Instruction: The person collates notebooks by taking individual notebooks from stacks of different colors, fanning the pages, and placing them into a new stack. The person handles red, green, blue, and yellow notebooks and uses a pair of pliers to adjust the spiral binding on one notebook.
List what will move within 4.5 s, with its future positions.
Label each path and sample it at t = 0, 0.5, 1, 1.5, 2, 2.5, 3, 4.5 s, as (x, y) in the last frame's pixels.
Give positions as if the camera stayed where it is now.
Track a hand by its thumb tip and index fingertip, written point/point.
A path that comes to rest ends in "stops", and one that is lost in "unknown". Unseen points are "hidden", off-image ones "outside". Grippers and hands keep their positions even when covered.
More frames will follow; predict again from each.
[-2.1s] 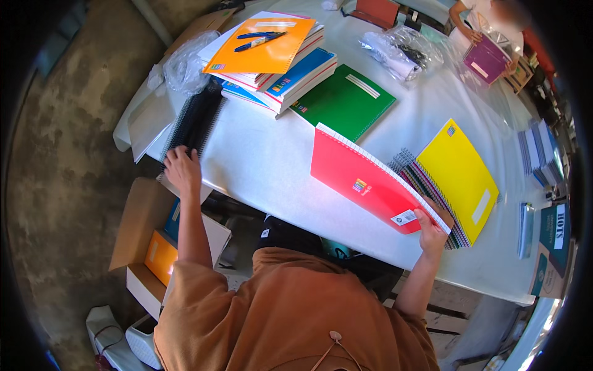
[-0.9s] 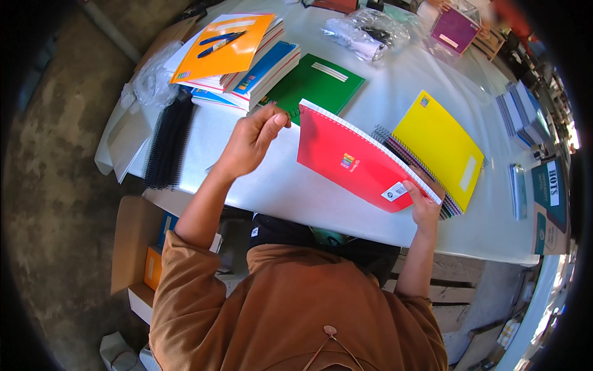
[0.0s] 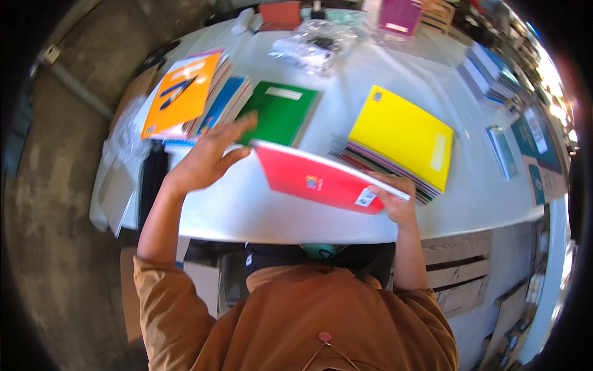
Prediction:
red notebook: (322, 179) (322, 176) (320, 183) (320, 188) (324, 191) (323, 199) (312, 212) (322, 188)
black spiral binding coil: (243, 142) (251, 136) (232, 144) (234, 152) (244, 138) (231, 142) (255, 182) (261, 133)
left hand: (249, 151)/(246, 142) (254, 139)/(259, 123) (234, 156)/(237, 140) (238, 165)/(240, 145) (290, 219)/(280, 167) (287, 190)/(255, 145) (283, 210)/(246, 160) (337, 193)/(315, 132)
right hand: (371, 189)/(367, 175) (364, 198)/(349, 175) (360, 202)/(348, 182) (362, 206)/(350, 186) (362, 211)/(358, 193) (353, 219)/(350, 202) (337, 226)/(333, 210) (346, 201)/(344, 181)

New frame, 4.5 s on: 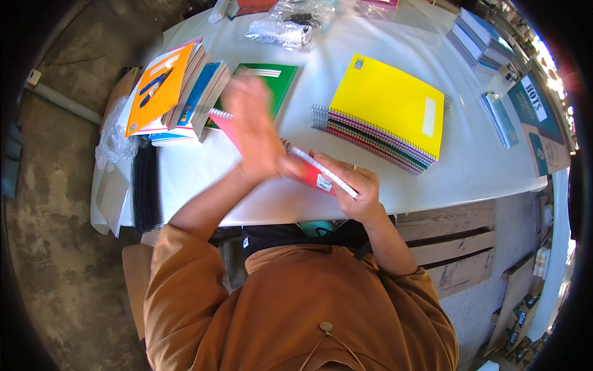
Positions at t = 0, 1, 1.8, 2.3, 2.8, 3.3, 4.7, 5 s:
red notebook: (298, 165) (292, 164) (301, 177) (260, 152) (259, 143) (248, 132) (396, 101) (394, 99)
black spiral binding coil: (227, 116) (233, 109) (293, 168) (272, 140) (269, 124) (266, 120) (407, 72) (405, 70)
left hand: (313, 169)/(282, 108) (317, 134)/(295, 129) (322, 214)/(308, 157) (318, 222)/(305, 150) (333, 173)/(347, 137) (333, 166)/(342, 157) (335, 87)/(332, 97) (323, 77)/(329, 97)
right hand: (327, 177)/(320, 156) (318, 171)/(318, 142) (305, 185)/(299, 160) (303, 181)/(307, 155) (313, 169)/(314, 147) (318, 171)/(319, 158) (445, 141)/(439, 133) (447, 142)/(437, 138)

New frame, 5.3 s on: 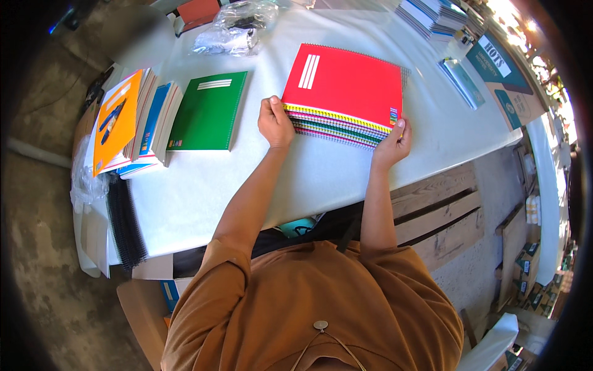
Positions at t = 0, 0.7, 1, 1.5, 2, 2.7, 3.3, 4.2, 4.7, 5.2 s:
green notebook: (208, 111) (208, 111) (202, 112) (197, 112) (194, 113) (200, 111) (178, 101) (224, 169) (213, 181) (216, 175)
left hand: (270, 95)/(279, 102) (211, 156)/(218, 132) (216, 148)/(220, 135) (218, 137)/(218, 129) (226, 126)/(224, 122) (237, 137)/(230, 123) (170, 130)/(170, 133) (214, 196)/(213, 187) (143, 235)/(133, 237) (118, 231)/(115, 233)
right hand: (406, 119)/(402, 113) (400, 147)/(417, 131) (292, 158)/(295, 138) (265, 165)/(263, 150) (229, 111)/(233, 109) (236, 96)/(236, 100) (233, 99)/(242, 84) (275, 158)/(273, 146) (284, 155)/(276, 143) (287, 155)/(281, 141)

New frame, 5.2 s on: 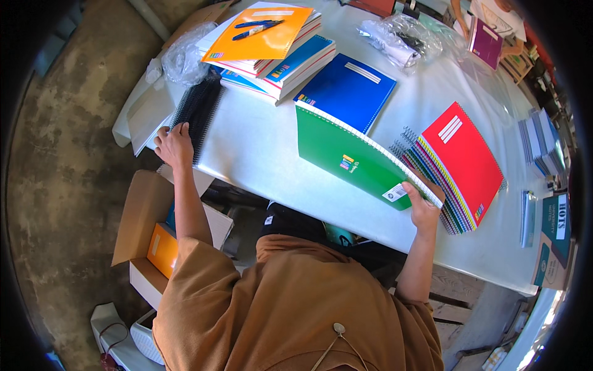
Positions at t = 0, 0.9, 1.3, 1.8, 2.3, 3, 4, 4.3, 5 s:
green notebook: (358, 160) (372, 157) (371, 158) (373, 162) (369, 160) (369, 161) (362, 177) (363, 188) (357, 188)
black spiral binding coil: (176, 125) (262, 150) (254, 142) (297, 99) (300, 94) (309, 95) (304, 101) (291, 102) (296, 123)
left hand: (183, 124)/(178, 124) (300, 96)/(299, 111) (298, 90)/(286, 116) (316, 102)/(318, 89) (317, 101)/(322, 93) (318, 103)/(321, 94) (322, 182)/(326, 128) (325, 186)/(318, 132) (326, 185)/(322, 142)
right hand: (404, 184)/(406, 170) (416, 184)/(420, 168) (413, 188)/(416, 171) (416, 187)/(419, 173) (407, 190)/(411, 180) (409, 190)/(412, 180) (394, 207)/(396, 192) (385, 213)/(392, 197) (379, 215)/(384, 200)

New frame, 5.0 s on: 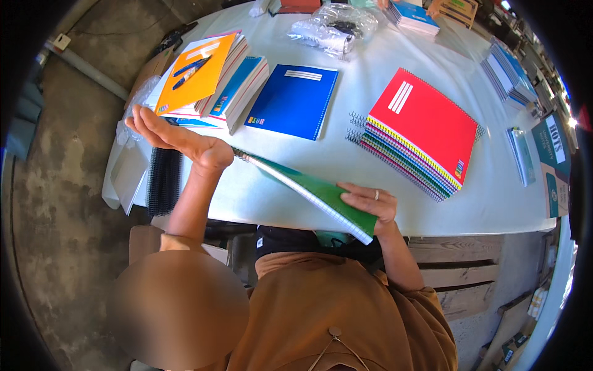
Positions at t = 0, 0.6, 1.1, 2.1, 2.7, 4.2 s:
green notebook: (313, 193) (320, 177) (327, 184) (333, 186) (319, 186) (298, 149)
black spiral binding coil: (237, 153) (211, 136) (257, 124) (286, 147) (263, 146) (302, 136)
left hand: (286, 199)/(261, 162) (285, 142)/(275, 126) (311, 196)/(296, 143) (290, 114)/(281, 131) (306, 209)/(278, 150) (358, 249)/(371, 190)
right hand: (345, 211)/(343, 196) (356, 203)/(354, 184) (357, 203)/(356, 183) (346, 199)/(345, 173) (344, 216)/(346, 192) (347, 194)/(351, 163)

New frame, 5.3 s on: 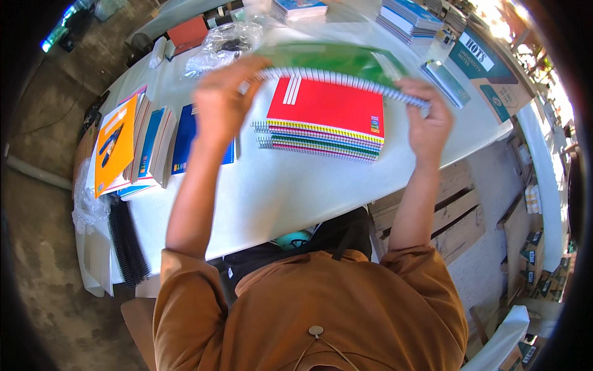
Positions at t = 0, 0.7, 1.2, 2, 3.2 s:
green notebook: (329, 67) (326, 98) stops
dark blue notebook: (188, 139) (188, 139) (200, 131) (182, 139) (195, 132)
black spiral binding coil: (334, 77) (316, 127) stops
left hand: (263, 84)/(263, 67) (242, 110)/(238, 103) (218, 157)/(217, 146) (216, 152)/(216, 146) (216, 160)/(215, 150)
right hand: (405, 106)/(404, 94) (381, 132)/(392, 119) (308, 170)/(312, 149) (218, 139)/(228, 131) (227, 142)/(225, 139)

